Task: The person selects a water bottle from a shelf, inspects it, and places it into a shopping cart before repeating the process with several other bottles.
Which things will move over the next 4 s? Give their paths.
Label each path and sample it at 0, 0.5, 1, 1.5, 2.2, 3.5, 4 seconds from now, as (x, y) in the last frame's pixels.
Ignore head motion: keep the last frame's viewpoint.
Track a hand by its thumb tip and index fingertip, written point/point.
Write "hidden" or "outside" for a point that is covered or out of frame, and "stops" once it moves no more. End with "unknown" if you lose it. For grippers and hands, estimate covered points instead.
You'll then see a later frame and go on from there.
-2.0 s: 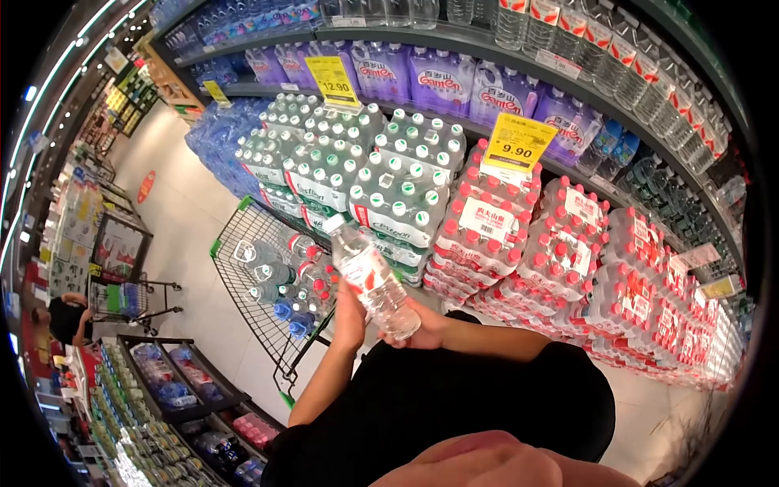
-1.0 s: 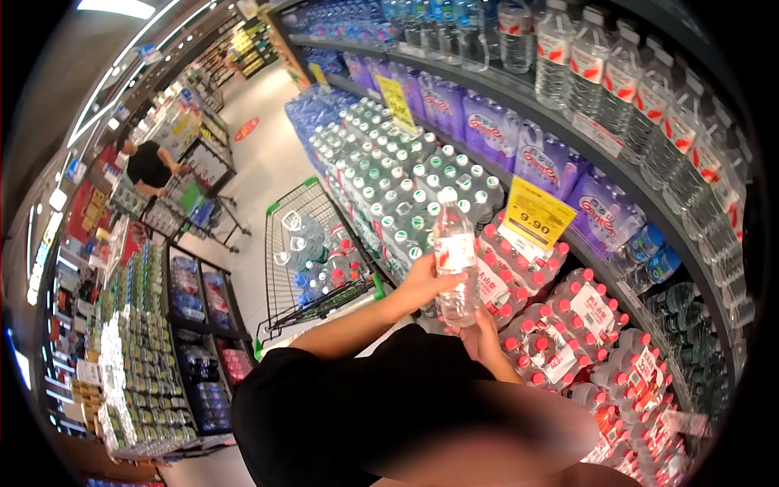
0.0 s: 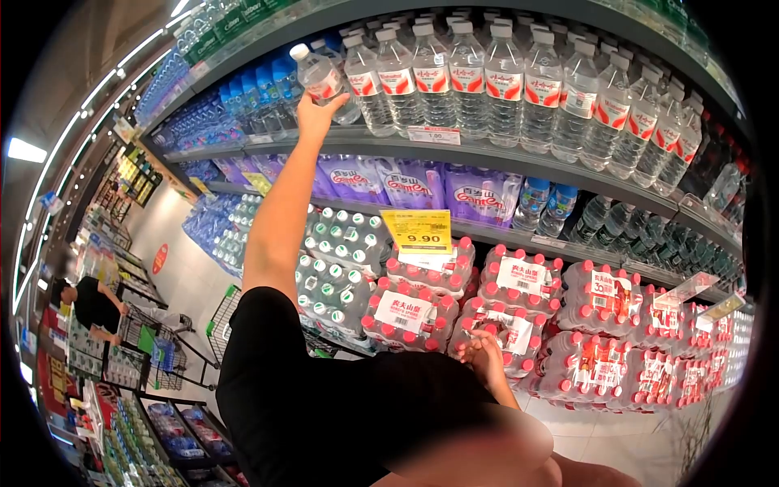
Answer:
white-capped water bottle with red and white label: (325, 85) (339, 90) stops
left hand: (346, 97)/(326, 88) (356, 101)/(345, 92) (331, 126)/(321, 116) (286, 244)/(277, 233) (225, 414)/(226, 413) (302, 390)/(303, 391) (300, 387)/(303, 390)
right hand: (484, 339)/(474, 333) (479, 334)/(471, 328) (473, 337)/(466, 334) (451, 339)/(446, 336) (355, 355)/(351, 356) (299, 369)/(294, 361) (297, 363)/(295, 359)

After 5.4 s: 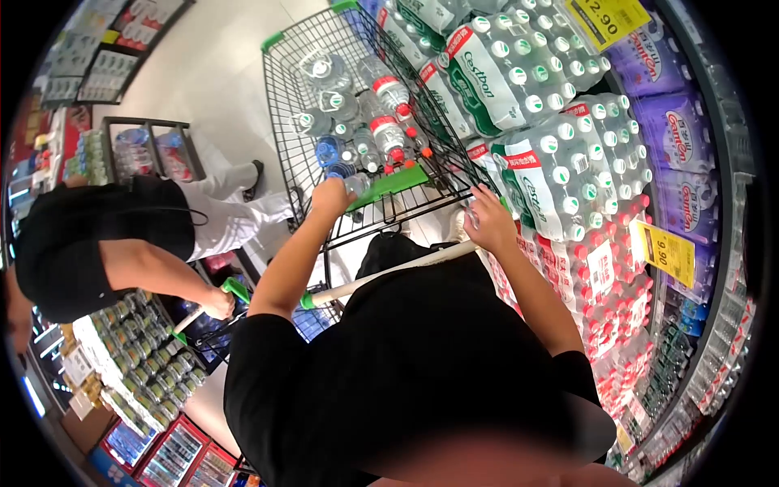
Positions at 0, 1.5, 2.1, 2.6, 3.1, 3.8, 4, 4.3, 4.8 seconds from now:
white-capped water bottle with red and white label: (351, 189) (568, 332) (469, 314) (454, 315) (434, 326) (428, 314) (459, 300) (515, 288) (593, 271)
left hand: (354, 197)/(338, 194) (580, 273)/(582, 245) (425, 255)/(450, 244) (407, 253)/(431, 243) (367, 267)/(392, 257) (363, 255)/(387, 248) (408, 228)/(429, 223) (486, 207)/(502, 207) (581, 249)/(589, 209)
right hand: (470, 215)/(476, 208) (544, 358)/(528, 311) (490, 343)/(462, 307) (481, 343)/(456, 313) (471, 353)/(443, 327) (461, 341)/(441, 326) (477, 331)/(461, 319) (516, 331)/(498, 314) (560, 331)/(557, 279)

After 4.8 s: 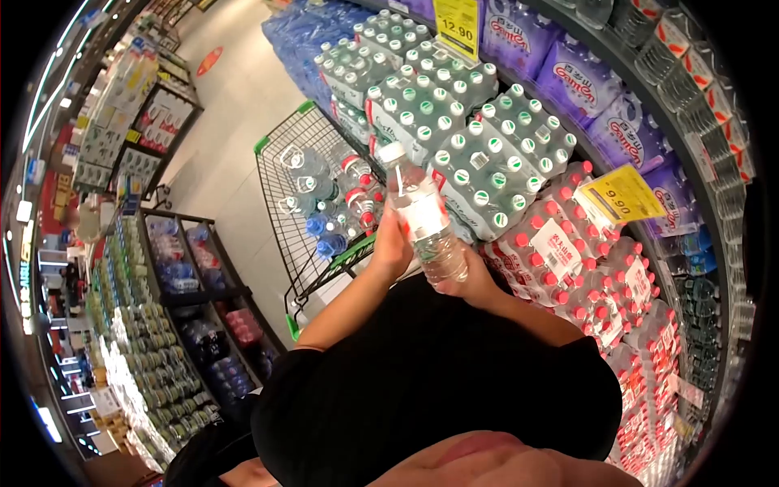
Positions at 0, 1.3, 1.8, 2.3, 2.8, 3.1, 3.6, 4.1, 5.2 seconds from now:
white-capped water bottle with red and white label: (424, 217) (561, 187) (536, 188) (611, 30) (637, 5) (637, 9) stops
left hand: (380, 199)/(419, 178) (587, 210)/(572, 157) (542, 219)/(540, 177) (644, 83)/(614, 13) (665, 43)/(643, 1) (662, 42)/(646, 10) (604, 84)/(610, 71) (430, 142)/(432, 125) (338, 254)/(332, 252)
right hand: (438, 285)/(434, 247) (551, 252)/(579, 214) (571, 253)/(533, 225) (556, 247)/(578, 227) (569, 281)/(598, 266) (571, 277)/(593, 258) (565, 264)/(582, 244) (513, 241)/(519, 217) (402, 254)/(395, 225)

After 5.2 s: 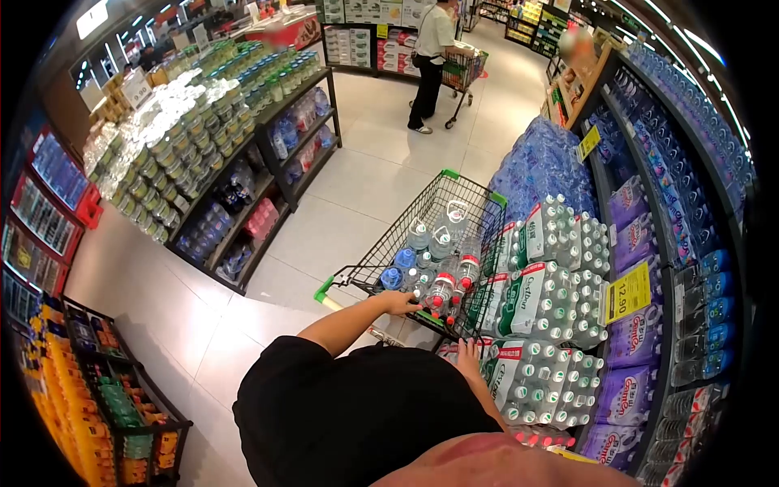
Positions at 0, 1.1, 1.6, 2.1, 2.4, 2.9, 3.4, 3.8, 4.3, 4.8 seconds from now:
wire shopping cart with green trim: (432, 256) (424, 296) (409, 360) (396, 388) (375, 393) (343, 413) (328, 411) (333, 412) (328, 423) (320, 454)
left hand: (420, 309)/(412, 299) (376, 319)/(365, 319) (360, 384)/(340, 384) (341, 417)/(321, 413) (329, 417)/(312, 413) (291, 439)/(278, 435) (278, 444)/(272, 438) (275, 443)/(265, 442) (280, 458)/(281, 451) (349, 477)/(350, 468)
right hand: (443, 359)/(461, 340) (424, 387)/(442, 370) (389, 461)/(416, 443) outside/(391, 473) outside/(378, 484) outside outside outside outside outside

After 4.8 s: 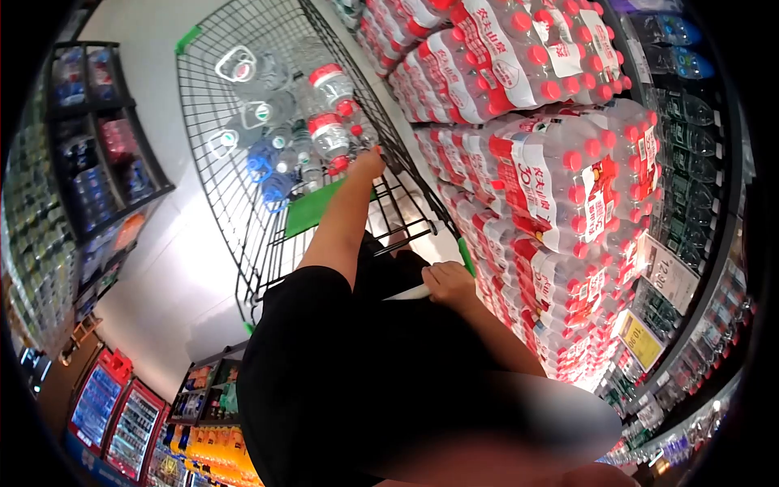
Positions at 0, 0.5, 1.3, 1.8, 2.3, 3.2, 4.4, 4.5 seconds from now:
wire shopping cart with green trim: (292, 146) (306, 140) (289, 124) stops
clear water bottle with orange cap: (368, 140) (371, 140) (377, 258) (512, 381) (566, 394) (616, 304) hidden hidden
left hand: (380, 161)/(371, 152) (388, 155)/(381, 146) (389, 278)/(381, 258) (528, 450)/(531, 434) (618, 385)/(611, 380) (607, 345)/(651, 286) unknown
right hand: (431, 279)/(430, 273) (439, 281)/(437, 272) (446, 283)/(437, 255) (541, 333)/(502, 330) (559, 421)/(535, 390) (595, 306)/(569, 315) (633, 331)/(629, 324) (630, 331)/(630, 328)

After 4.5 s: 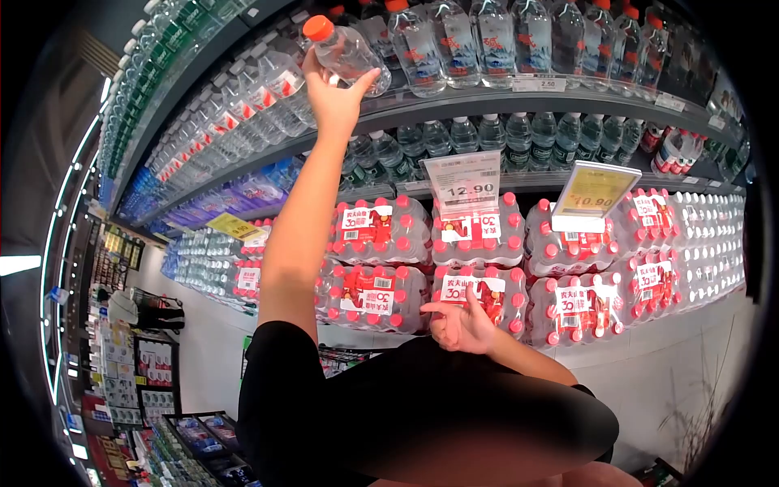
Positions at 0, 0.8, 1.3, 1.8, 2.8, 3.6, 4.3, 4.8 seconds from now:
clear water bottle with orange cap: (347, 57) (374, 59) (378, 60) hidden hidden hidden hidden hidden
clear water bottle with orange cap: hidden hidden hidden hidden (353, 379) (348, 378) (297, 414) (320, 415)
left hand: (379, 73)/(323, 45) (395, 75)/(354, 49) (350, 253)/(328, 237) (316, 414)/(301, 408) (354, 370)/(353, 383) (348, 379)/(355, 384) (292, 424)/(299, 433) (261, 412)/(284, 407)
right hand: (472, 284)/(423, 310) (485, 303)/(442, 321) (469, 319)/(429, 336) (365, 358)/(354, 380) (345, 375)/(337, 356) (343, 375)/(337, 357) (338, 376)/(333, 367) (347, 388)/(328, 417)

